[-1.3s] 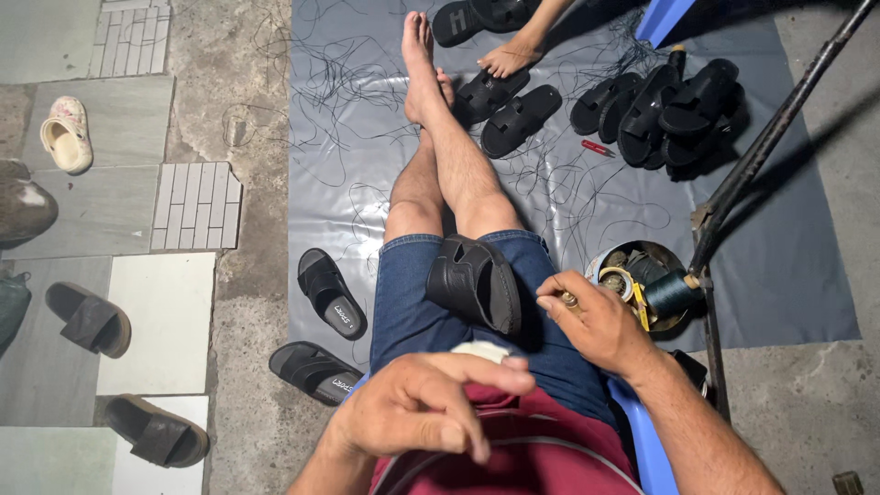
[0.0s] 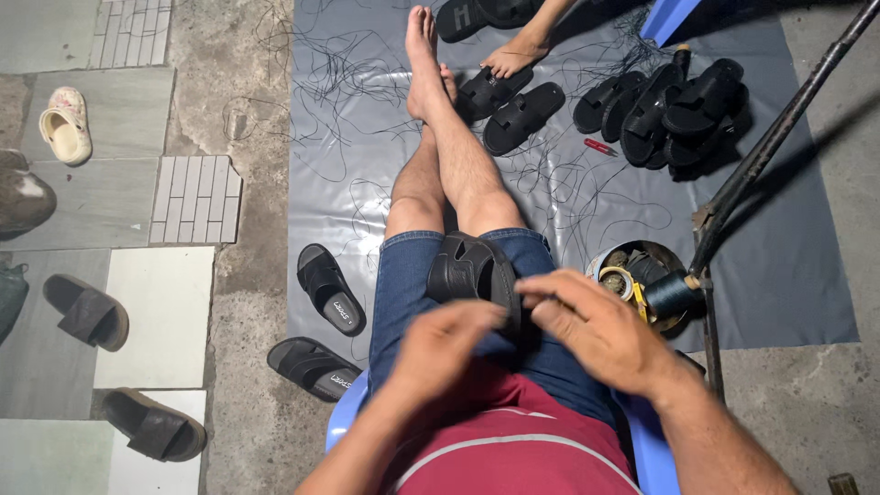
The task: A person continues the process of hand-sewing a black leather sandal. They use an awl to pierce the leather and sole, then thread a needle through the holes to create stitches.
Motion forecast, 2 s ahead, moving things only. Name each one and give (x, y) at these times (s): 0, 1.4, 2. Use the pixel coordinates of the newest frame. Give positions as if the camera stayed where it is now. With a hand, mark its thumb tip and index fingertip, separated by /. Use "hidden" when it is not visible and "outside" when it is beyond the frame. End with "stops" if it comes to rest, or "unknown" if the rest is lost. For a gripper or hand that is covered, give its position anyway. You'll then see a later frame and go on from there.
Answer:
left hand: (484, 317)/(495, 307) (523, 331)/(519, 328) (523, 347)/(531, 341)
right hand: (538, 313)/(519, 300) (541, 325)/(527, 310) (545, 339)/(528, 321)

